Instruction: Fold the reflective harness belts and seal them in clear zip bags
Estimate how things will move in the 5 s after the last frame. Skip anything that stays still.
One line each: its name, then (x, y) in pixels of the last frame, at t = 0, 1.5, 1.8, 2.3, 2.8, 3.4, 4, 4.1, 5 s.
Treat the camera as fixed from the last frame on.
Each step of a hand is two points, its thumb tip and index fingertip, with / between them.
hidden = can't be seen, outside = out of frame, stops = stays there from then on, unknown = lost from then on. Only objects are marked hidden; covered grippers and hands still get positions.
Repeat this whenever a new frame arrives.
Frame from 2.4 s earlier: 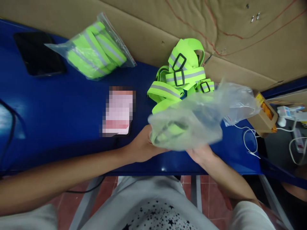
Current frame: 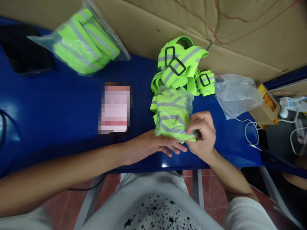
clear zip bag with folded reflective harness: (174, 115) (175, 109) (184, 110) (173, 114) (211, 138) (167, 137) (161, 147) (161, 147) (157, 140)
left hand: (179, 139)/(185, 142) (160, 124)/(161, 131) (171, 132)/(164, 120) (151, 119)/(147, 133) (172, 166)/(181, 137) (172, 131)/(175, 114) (175, 136)/(181, 121) (175, 138)/(181, 124) (169, 125)/(165, 121)
right hand: (179, 131)/(186, 134) (186, 126)/(182, 133) (192, 127)/(193, 137) (167, 141)/(172, 150) (232, 130)/(233, 126) (174, 139)/(173, 118) (170, 148)/(169, 125) (170, 153)/(167, 131) (174, 144)/(172, 125)

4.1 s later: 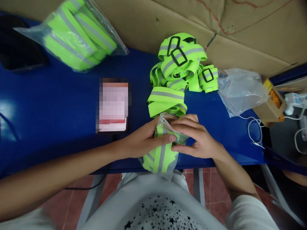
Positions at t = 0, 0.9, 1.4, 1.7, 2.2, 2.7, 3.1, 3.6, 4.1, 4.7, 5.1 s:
clear zip bag with folded reflective harness: (162, 147) (153, 140) (159, 137) (162, 137) (159, 139) (159, 139) (160, 142) (161, 146) (161, 148) (164, 150) (165, 150)
left hand: (176, 138)/(183, 122) (170, 124)/(165, 120) (167, 115)/(168, 113) (168, 111)/(171, 113) (163, 109)/(170, 112) (165, 111)/(172, 113) (167, 114)/(175, 118) (170, 120)/(176, 123) (172, 120)/(177, 125) (168, 122)/(167, 130) (171, 125)/(171, 126)
right hand: (171, 153)/(168, 131) (175, 144)/(173, 124) (184, 126)/(186, 123) (189, 122)/(194, 126) (187, 126)/(190, 127) (184, 124)/(186, 125) (182, 127)/(186, 129) (179, 131)/(181, 131) (177, 133)/(179, 131) (174, 133)/(176, 133) (176, 134)/(175, 131)

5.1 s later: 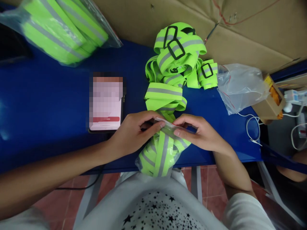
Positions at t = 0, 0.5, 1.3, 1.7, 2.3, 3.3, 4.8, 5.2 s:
clear zip bag with folded reflective harness: (162, 149) (163, 152) (164, 151) (163, 154) (165, 162) (239, 127) stops
neon green reflective harness belt: (166, 99) (166, 99) (166, 99) (166, 99) (166, 99) (166, 111) (171, 130) (167, 135)
left hand: (168, 124)/(167, 125) (167, 126)/(166, 129) (165, 124)/(164, 124) (166, 127)/(167, 126) (167, 133)/(168, 134) (156, 112)/(167, 103) (132, 73)/(149, 87) (161, 122)/(160, 84)
right hand: (172, 133)/(171, 129) (170, 132)/(175, 135) (171, 132)/(174, 129) (170, 134)/(173, 132) (168, 137)/(166, 134) (182, 110)/(180, 108) (180, 113)/(168, 112) (163, 128)/(155, 127)

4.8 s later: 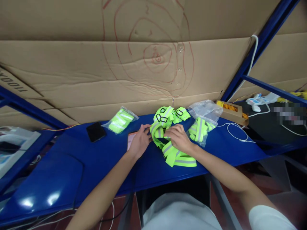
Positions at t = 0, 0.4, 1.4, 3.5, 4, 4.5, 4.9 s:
neon green reflective harness belt: (169, 147) (167, 151) (170, 144) (160, 127) (160, 143) (169, 146) (174, 150)
left hand: (144, 124)/(151, 128) (158, 140)/(155, 125) (159, 135)/(157, 129) unknown
right hand: (170, 135)/(163, 136) (163, 147)/(158, 146) (178, 131)/(175, 129) (253, 126)/(269, 120) (263, 119)/(253, 123) (268, 123)/(268, 118) (247, 128)/(248, 115)

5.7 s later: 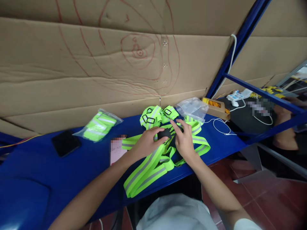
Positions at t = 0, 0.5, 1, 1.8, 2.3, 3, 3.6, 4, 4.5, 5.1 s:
neon green reflective harness belt: (161, 155) (158, 159) (163, 161) (160, 163) (160, 174) (161, 169) (160, 174) (162, 173) (161, 171) (160, 178)
left hand: (167, 137)/(166, 132) (166, 140)/(166, 134) (166, 144)/(167, 120) (171, 166)/(169, 147) unknown
right hand: (180, 133)/(170, 120) (168, 148)/(168, 128) (172, 147)/(174, 129) (160, 150)/(161, 137) (159, 168)/(166, 132) (173, 148)/(173, 147) (166, 162)/(162, 147) (161, 180)/(157, 150) (159, 171)/(155, 151) (152, 165)/(161, 157)

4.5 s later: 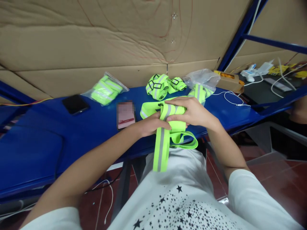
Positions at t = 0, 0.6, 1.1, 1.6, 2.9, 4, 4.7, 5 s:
neon green reflective harness belt: (168, 123) (167, 123) (170, 110) (170, 115) (169, 122) (169, 121) (170, 125) (171, 121)
left hand: (174, 130)/(179, 122) (175, 124)/(185, 119) (177, 115)/(174, 110) (177, 112)/(174, 110) (177, 116)/(175, 107) (180, 132)/(186, 127) (182, 128)/(185, 128) (179, 133)/(186, 124)
right hand: (166, 121)/(162, 105) (159, 106)/(169, 108) (162, 92)/(176, 97) (164, 98)/(176, 99) (158, 117)/(160, 104) (164, 102)/(167, 96) (169, 108)/(172, 107) (165, 115)/(173, 108)

